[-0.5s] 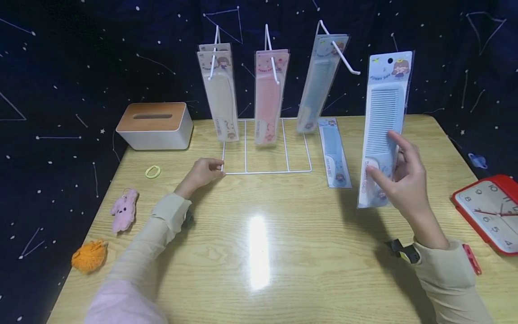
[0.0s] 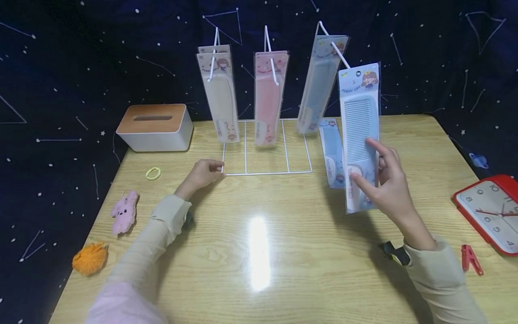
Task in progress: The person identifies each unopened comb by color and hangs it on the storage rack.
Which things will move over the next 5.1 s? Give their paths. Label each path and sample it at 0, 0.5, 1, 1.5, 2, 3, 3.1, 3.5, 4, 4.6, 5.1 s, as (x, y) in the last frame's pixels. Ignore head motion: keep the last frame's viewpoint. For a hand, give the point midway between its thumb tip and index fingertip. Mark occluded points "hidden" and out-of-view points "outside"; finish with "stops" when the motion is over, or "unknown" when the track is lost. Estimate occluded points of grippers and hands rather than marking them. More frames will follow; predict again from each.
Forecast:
packaged blue comb: (361, 140) (342, 124) (325, 97) (321, 92) stops
packaged blue comb: (334, 152) (334, 152) (334, 152) (334, 152) (335, 152) (349, 161) (352, 158) (365, 144) (366, 136) (354, 140) (333, 111)
right hand: (364, 157) (346, 136) (329, 114) (331, 118) (331, 149) (353, 158) (357, 156) (369, 147) (367, 153) (356, 155) (338, 122)

